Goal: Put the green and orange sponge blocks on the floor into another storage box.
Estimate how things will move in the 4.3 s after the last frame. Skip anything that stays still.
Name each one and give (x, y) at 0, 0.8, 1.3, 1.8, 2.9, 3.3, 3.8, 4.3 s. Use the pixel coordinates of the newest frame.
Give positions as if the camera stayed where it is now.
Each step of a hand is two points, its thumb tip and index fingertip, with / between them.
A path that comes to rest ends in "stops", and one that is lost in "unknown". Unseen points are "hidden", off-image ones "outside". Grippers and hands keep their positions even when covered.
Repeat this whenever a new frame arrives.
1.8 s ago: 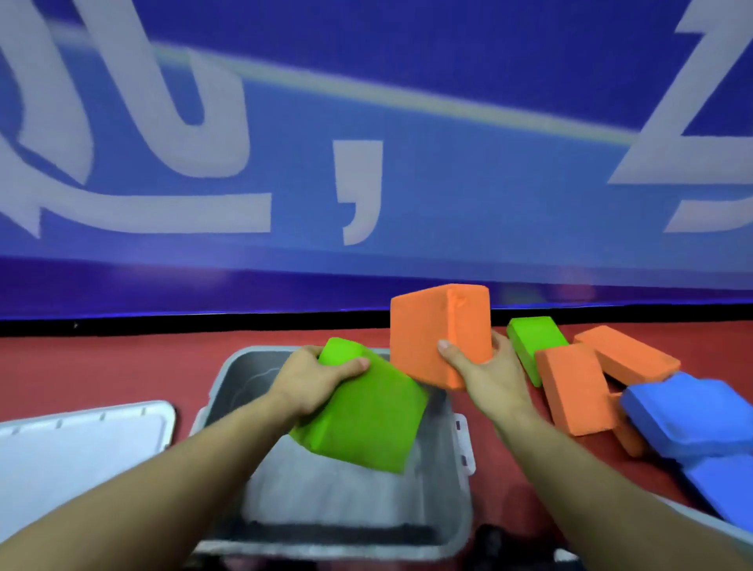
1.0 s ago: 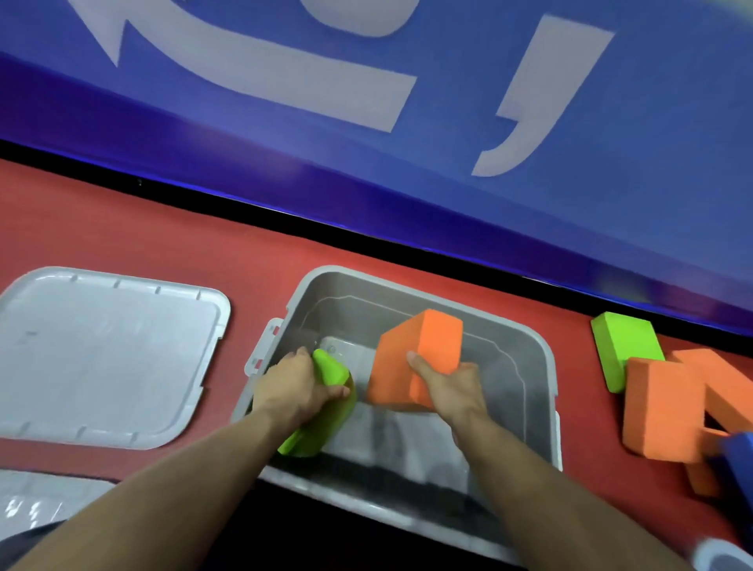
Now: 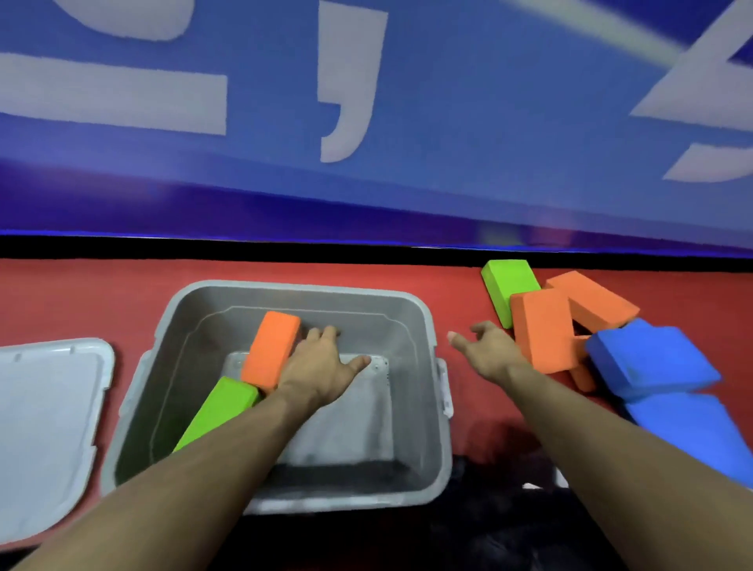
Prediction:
orange sponge block: (544, 330) (544, 330) (544, 330) (552, 298) (309, 413) (293, 423) hidden hidden
blue sponge block: (651, 359) (651, 359) (638, 362) (617, 315) (384, 434) (368, 398) (363, 385) (363, 385)
left hand: (367, 355)/(335, 333) (543, 313)/(506, 309) (539, 299)/(515, 306) (547, 276)/(524, 286) (299, 450)/(269, 406) (306, 425)/(278, 395) (442, 343)/(416, 323) (561, 334)/(526, 325)
right hand: (449, 333)/(473, 330) (625, 361)/(652, 405) (614, 354)/(598, 376) (613, 334)/(605, 351) (362, 396)/(409, 382) (370, 410)/(388, 401) (489, 349)/(506, 331) (634, 366)/(662, 375)

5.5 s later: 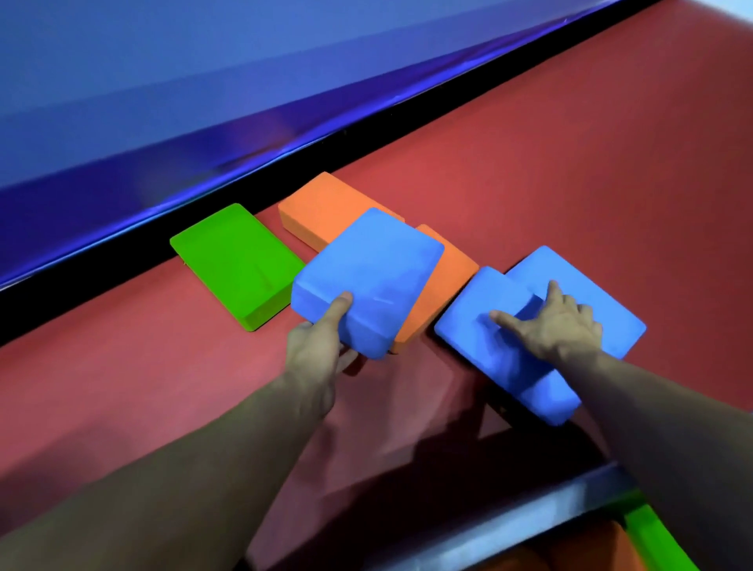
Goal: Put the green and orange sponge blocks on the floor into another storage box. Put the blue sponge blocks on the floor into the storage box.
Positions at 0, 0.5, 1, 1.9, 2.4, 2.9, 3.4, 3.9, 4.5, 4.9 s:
blue sponge block: (368, 280) (237, 262) hidden hidden hidden hidden outside outside outside outside
blue sponge block: (504, 344) (456, 331) hidden outside outside stops
left hand: (353, 297)/(349, 307) (159, 304)/(164, 313) unknown
right hand: (488, 314)/(547, 291) (436, 290)/(503, 313) unknown

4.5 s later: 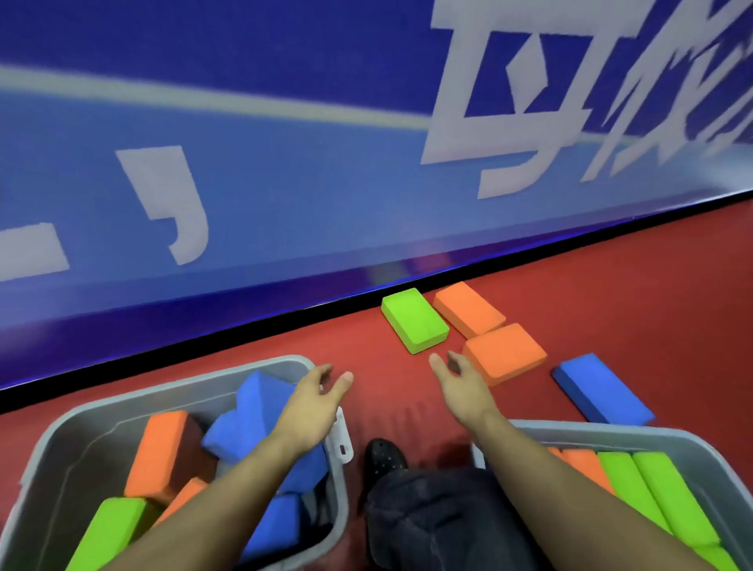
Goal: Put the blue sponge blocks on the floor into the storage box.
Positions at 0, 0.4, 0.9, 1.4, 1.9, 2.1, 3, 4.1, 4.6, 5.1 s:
green sponge block: (414, 319) (414, 319) (414, 319) (414, 319) (416, 320) (420, 325) (220, 318) (78, 461) (111, 465) (101, 464)
orange sponge block: (505, 353) (505, 353) (505, 353) (505, 353) (501, 350) (496, 349) (363, 305) (191, 462) (192, 464) (220, 462)
left hand: (349, 372)/(332, 364) (446, 333)/(417, 318) (485, 318)/(452, 313) (431, 329)/(420, 346) (429, 335)/(414, 345) (423, 320)/(397, 331) (180, 314)/(130, 295) (56, 451)/outside (80, 451)/(47, 447) (246, 353)/(222, 330)
right hand: (432, 355)/(447, 349) (527, 363)/(539, 344) (557, 356)/(570, 356) (489, 348)/(491, 378) (485, 347)/(493, 374) (483, 349)/(501, 375) (362, 331)/(421, 315) (195, 462)/(209, 422) (191, 436)/(206, 404) (309, 373)/(323, 330)

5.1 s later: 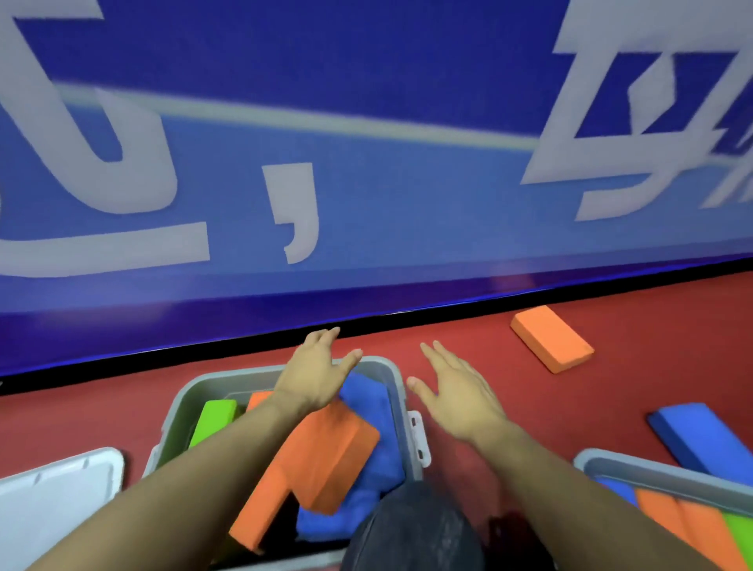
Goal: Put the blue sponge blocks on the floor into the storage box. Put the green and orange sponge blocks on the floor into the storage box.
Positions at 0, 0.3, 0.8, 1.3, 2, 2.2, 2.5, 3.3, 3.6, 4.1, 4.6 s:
orange sponge block: (552, 338) (552, 338) (552, 338) (552, 338) (552, 338) (550, 335) (558, 342) (441, 326) (228, 377) (180, 416) (234, 431)
blue sponge block: (702, 439) (702, 439) (702, 439) (702, 439) (687, 456) (682, 451) (662, 430) (639, 411) (454, 415) (357, 396) (349, 398)
left hand: (357, 350)/(335, 326) (487, 350)/(455, 322) (629, 362)/(585, 334) (590, 362)/(561, 360) (573, 353)/(555, 365) (570, 352)/(548, 361) (560, 343)/(529, 354) (452, 293)/(394, 284) (156, 358)/(132, 359) (134, 448)/(136, 471) (197, 462)/(203, 494)
right hand: (413, 375)/(425, 338) (580, 384)/(595, 353) (740, 433)/outside (656, 421)/(681, 416) (667, 414)/(724, 442) (664, 412)/(713, 435) (644, 397)/(687, 407) (640, 401)/(711, 377) (455, 407)/(513, 378) (351, 440)/(393, 397) (350, 421)/(398, 399)

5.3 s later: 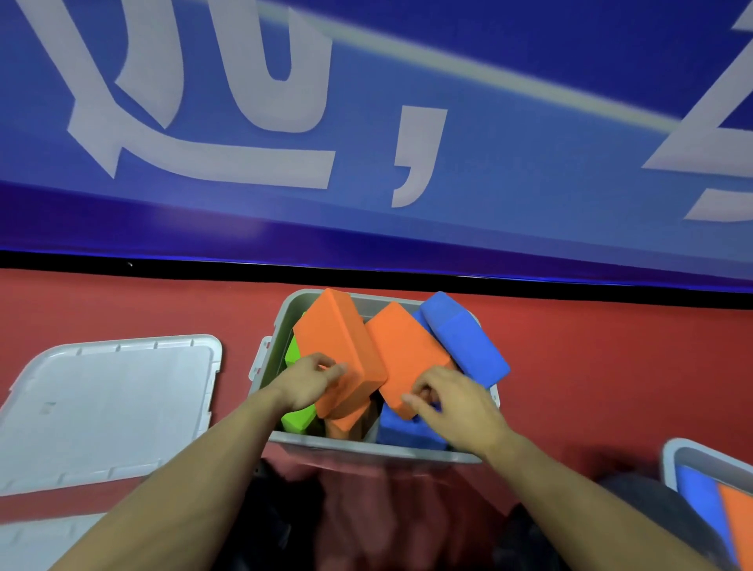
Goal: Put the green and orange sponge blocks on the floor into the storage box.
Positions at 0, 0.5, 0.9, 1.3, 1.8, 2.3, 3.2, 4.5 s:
orange sponge block: (341, 351) (339, 350) (339, 350) (339, 350) (339, 350) (405, 373) (395, 355) (450, 311)
gray plastic storage box: (376, 377) (376, 377) (375, 374) (420, 389) (435, 393) stops
left hand: (346, 363)/(335, 369) (309, 402)/(277, 384) (294, 410)/(259, 416) (324, 421)/(306, 436) (367, 396)/(334, 391) (403, 369)/(380, 348) (432, 383)/(396, 346) (434, 295)/(425, 295)
right hand: (404, 395)/(415, 393) (430, 452)/(448, 435) (438, 441)/(463, 456) (471, 461)/(509, 470) (430, 460)/(469, 477) (439, 371)/(454, 367) (419, 339)/(417, 370) (471, 305)/(495, 306)

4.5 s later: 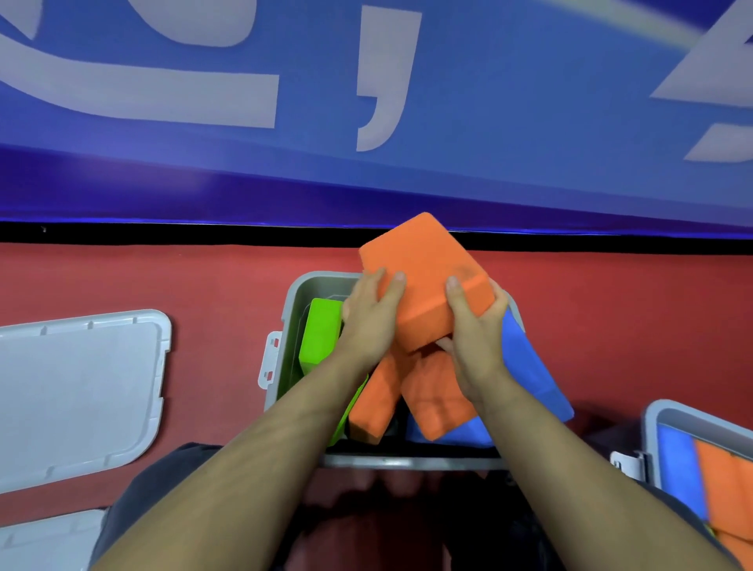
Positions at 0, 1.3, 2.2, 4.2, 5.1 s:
green sponge block: (348, 414) (348, 414) (325, 395) (324, 401) (332, 390)
orange sponge block: (426, 280) (468, 304) stops
left hand: (405, 268)/(395, 265) (385, 311)/(367, 309) (322, 387)/(313, 386) (327, 371)/(304, 352) (327, 362)/(324, 382)
right hand: (451, 278)/(479, 277) (406, 323)/(422, 299) (330, 376)/(340, 391) (334, 374)/(347, 369) (337, 376)/(340, 374)

